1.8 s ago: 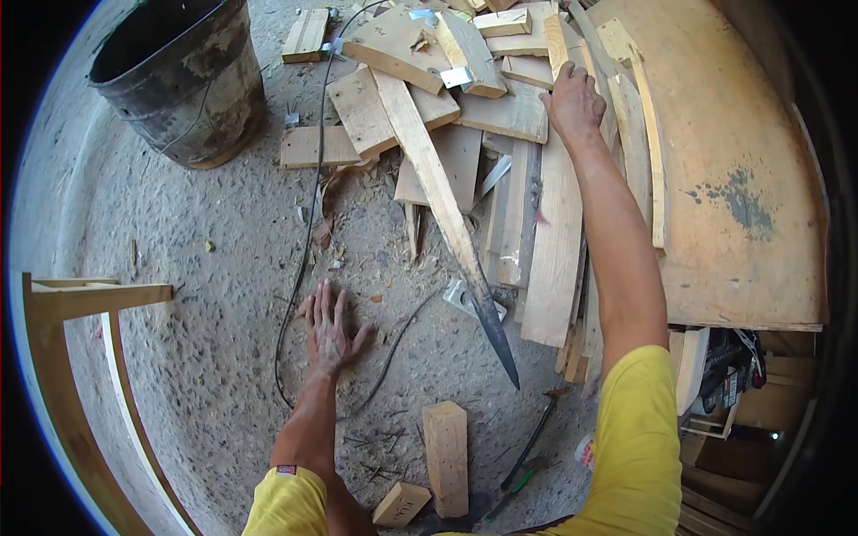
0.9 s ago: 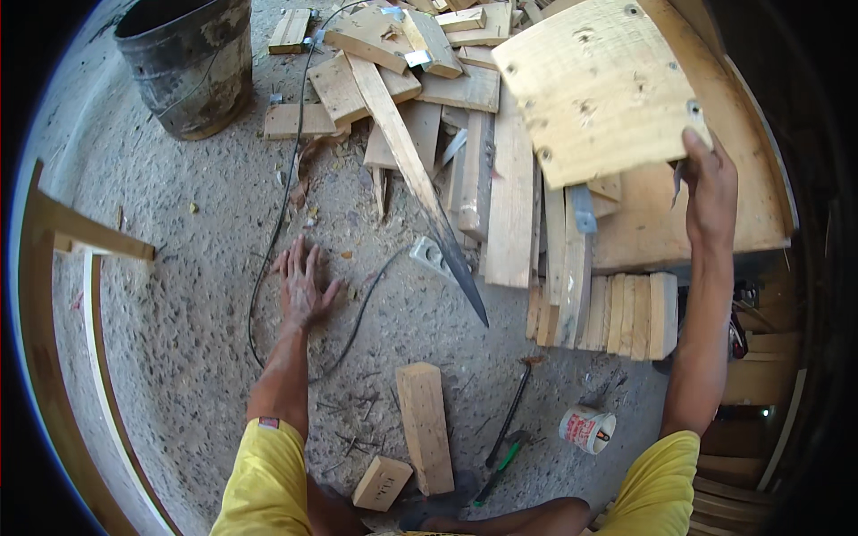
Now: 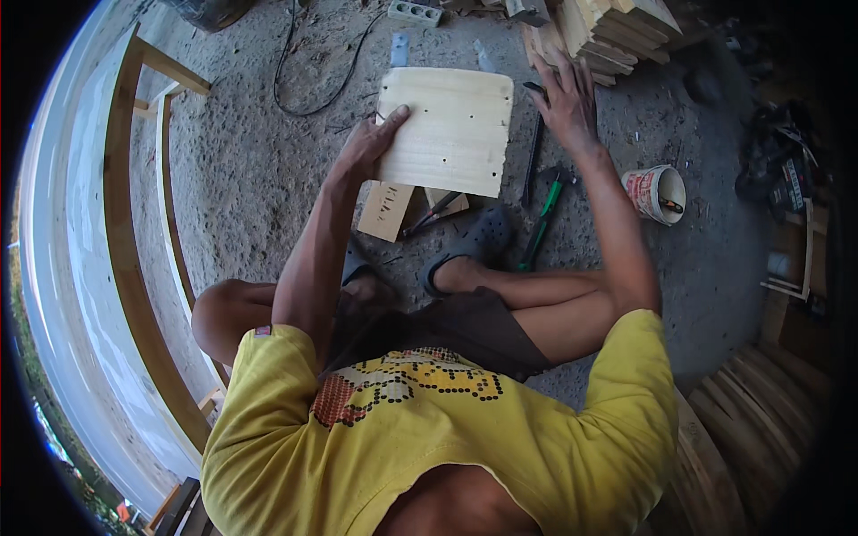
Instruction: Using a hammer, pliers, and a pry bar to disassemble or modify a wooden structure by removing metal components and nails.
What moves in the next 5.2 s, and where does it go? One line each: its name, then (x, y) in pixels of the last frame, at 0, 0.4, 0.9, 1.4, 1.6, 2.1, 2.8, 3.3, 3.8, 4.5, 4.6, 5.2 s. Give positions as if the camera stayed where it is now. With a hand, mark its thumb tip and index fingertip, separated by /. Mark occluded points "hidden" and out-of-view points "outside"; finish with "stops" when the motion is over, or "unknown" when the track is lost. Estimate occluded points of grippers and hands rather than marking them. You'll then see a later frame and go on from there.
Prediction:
square wooden board with metal brackets: (444, 130) (412, 128) (417, 119) (425, 125) (429, 123) (426, 124) (429, 124) (418, 119) (414, 124) (418, 117) (410, 117) (422, 119)
green-handled claw hammer: (547, 214) (544, 211) (552, 193) (702, 146) (495, 136) (607, 110) (507, 140) (422, 159) (425, 116) (424, 149) (439, 153) (570, 205)
left hand: (410, 112)/(405, 131) (383, 125)/(381, 143) (414, 131)/(397, 130) (409, 129)/(399, 134) (418, 128)/(401, 129) (418, 128)/(403, 134) (429, 141)/(408, 151) (430, 141)/(409, 144) (431, 138)/(409, 146) (422, 132)/(404, 136) (420, 132)/(406, 134) (373, 145)/(364, 106)
right hand: (543, 98)/(542, 72) (527, 224)/(544, 220) (544, 209)/(553, 199) (647, 133)/(684, 119) (503, 153)/(514, 129) (556, 125)/(582, 104) (512, 173)/(522, 140) (441, 169)/(441, 135) (449, 156)/(457, 117) (450, 169)/(449, 139) (459, 172)/(461, 143) (558, 199)/(578, 195)

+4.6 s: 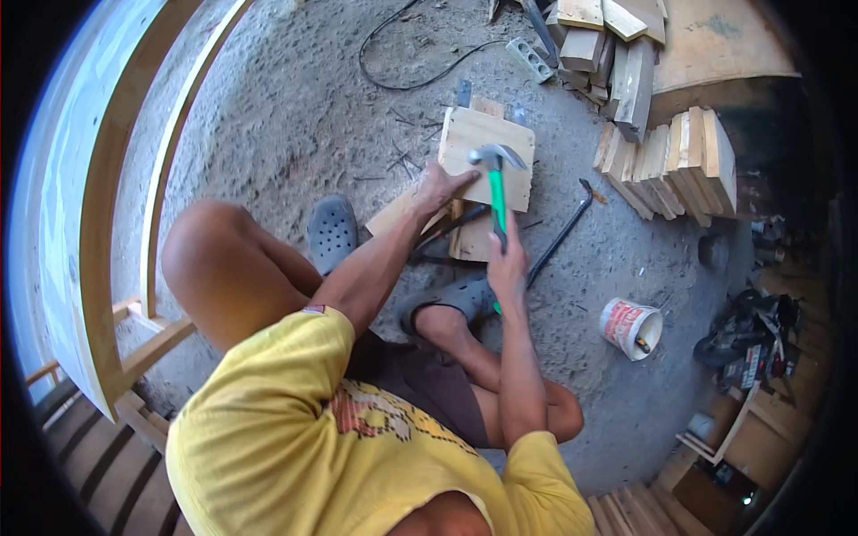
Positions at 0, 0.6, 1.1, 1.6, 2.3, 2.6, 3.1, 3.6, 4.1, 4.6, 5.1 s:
square wooden board with metal brackets: (487, 155) (483, 160) (535, 158) (382, 75) (323, 130) (321, 127) (329, 130) (307, 120) (310, 131) (295, 154) (302, 135)
green-handled claw hammer: (499, 208) (562, 306) (554, 309) stops
dark steel pry bar: (560, 233) (560, 233) (573, 234) (583, 197) (307, 171) (309, 159) (328, 143) (363, 182) (399, 186) (394, 193) (364, 213)
left hand: (476, 171)/(459, 164) (425, 155)/(442, 115) (516, 143)/(528, 127) (413, 41)/(377, 25) (328, 90)/(308, 94) (323, 85)/(307, 93) (327, 82)/(316, 91) (270, 95)/(279, 112) (295, 112)/(283, 101) (288, 146)/(282, 97) (289, 143)/(280, 101)
right hand: (496, 231)/(513, 206) (550, 294)/(570, 299) (538, 256)/(551, 252) (559, 236)/(561, 239) (411, 227)/(416, 210) (396, 221)/(401, 202) (379, 223)/(386, 201) (399, 265)/(382, 259) (440, 271)/(418, 262) (421, 279)/(407, 268) (403, 287)/(410, 263)

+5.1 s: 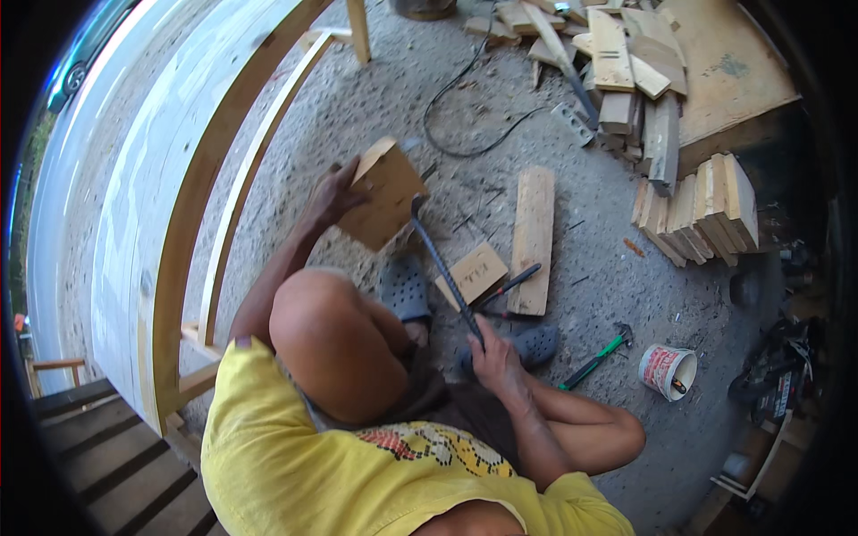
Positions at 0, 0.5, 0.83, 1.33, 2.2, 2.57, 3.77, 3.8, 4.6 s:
square wooden board with metal brackets: (379, 194) (388, 193) (380, 187) (369, 193) (402, 210) (384, 221) (392, 230) (395, 226) (412, 238)
dark steel pry bar: (445, 271) (419, 240) (392, 216) (386, 208) (476, 277) stops
black and red pincer pliers: (507, 288) (507, 288) (507, 288) (507, 288) (517, 280) (489, 326) (552, 274) (555, 272) (520, 204)
left hand: (367, 201)/(358, 160) (386, 159)/(380, 151) (369, 152)/(357, 164) (340, 161)/(336, 171) (419, 206)/(407, 182) (400, 226)/(389, 203) (362, 172)/(358, 170) (369, 171)/(363, 168) (436, 231)/(424, 171)
right hand: (472, 336)/(478, 315) (468, 302)/(469, 279) (441, 288)/(443, 264) (421, 273)/(424, 253) (493, 299)/(498, 290) (493, 327)/(495, 323) (534, 300)/(531, 281) (541, 301)/(540, 276) (566, 214)/(547, 190)

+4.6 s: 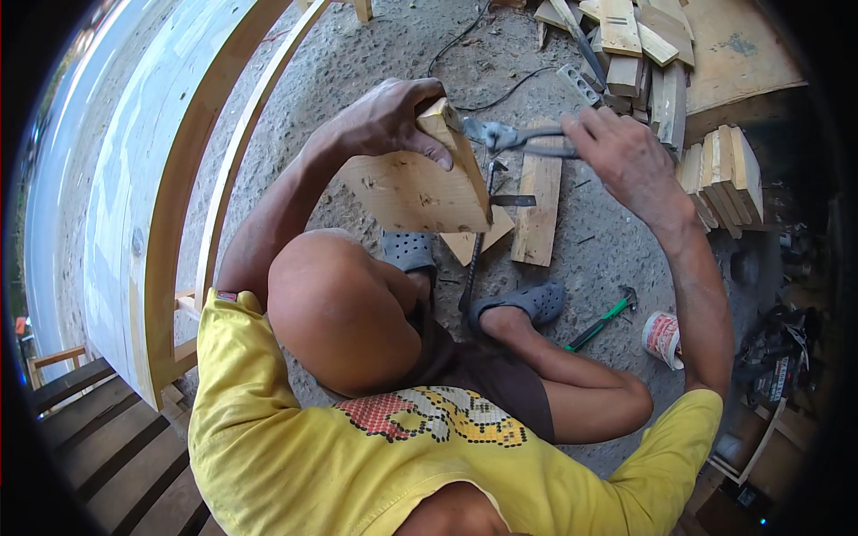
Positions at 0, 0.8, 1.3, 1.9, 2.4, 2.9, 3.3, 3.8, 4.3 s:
square wooden board with metal brackets: (422, 178) (421, 195) (422, 203) (376, 172) (388, 199) (385, 203) (389, 187) (389, 182) (398, 184)
black and red pincer pliers: (539, 141) (564, 215) (578, 122) (503, 215) (474, 224) (466, 244) (462, 213) (473, 199) (493, 189)
left hand: (449, 170)/(434, 111) (452, 166)/(442, 127) (449, 177)/(453, 132) (421, 189)/(437, 163) (432, 233)/(447, 197) (427, 240)/(443, 211) (421, 216)/(423, 174) (437, 199)/(442, 162) (452, 201)/(459, 167)
right hand: (584, 156)/(565, 130) (583, 152)/(585, 144) (614, 120)/(603, 99) (536, 244)/(505, 204) (517, 236)/(490, 219) (499, 264)/(495, 254) (490, 221)/(477, 203) (521, 221)/(496, 182) (545, 198)/(540, 179)

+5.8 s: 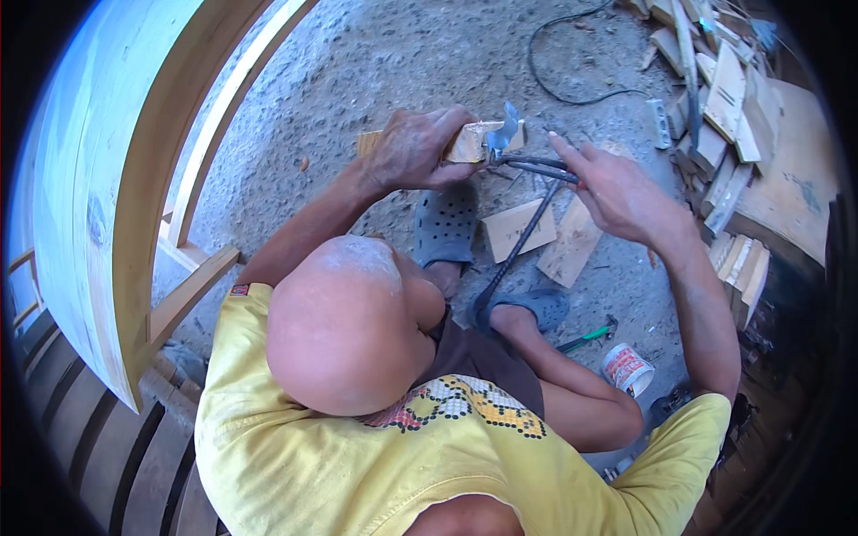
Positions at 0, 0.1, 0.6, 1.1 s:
square wooden board with metal brackets: (436, 142) (441, 144) (461, 147) (457, 150)
black and red pincer pliers: (535, 166) (546, 172) (574, 190) (560, 246)
left hand: (469, 165)/(473, 122) (484, 168)/(483, 128) (514, 175)/(511, 139) (511, 175)/(504, 130)
right hand: (580, 185)/(565, 145) (589, 196)/(582, 155) (599, 223)/(590, 181) (563, 295)/(562, 247)

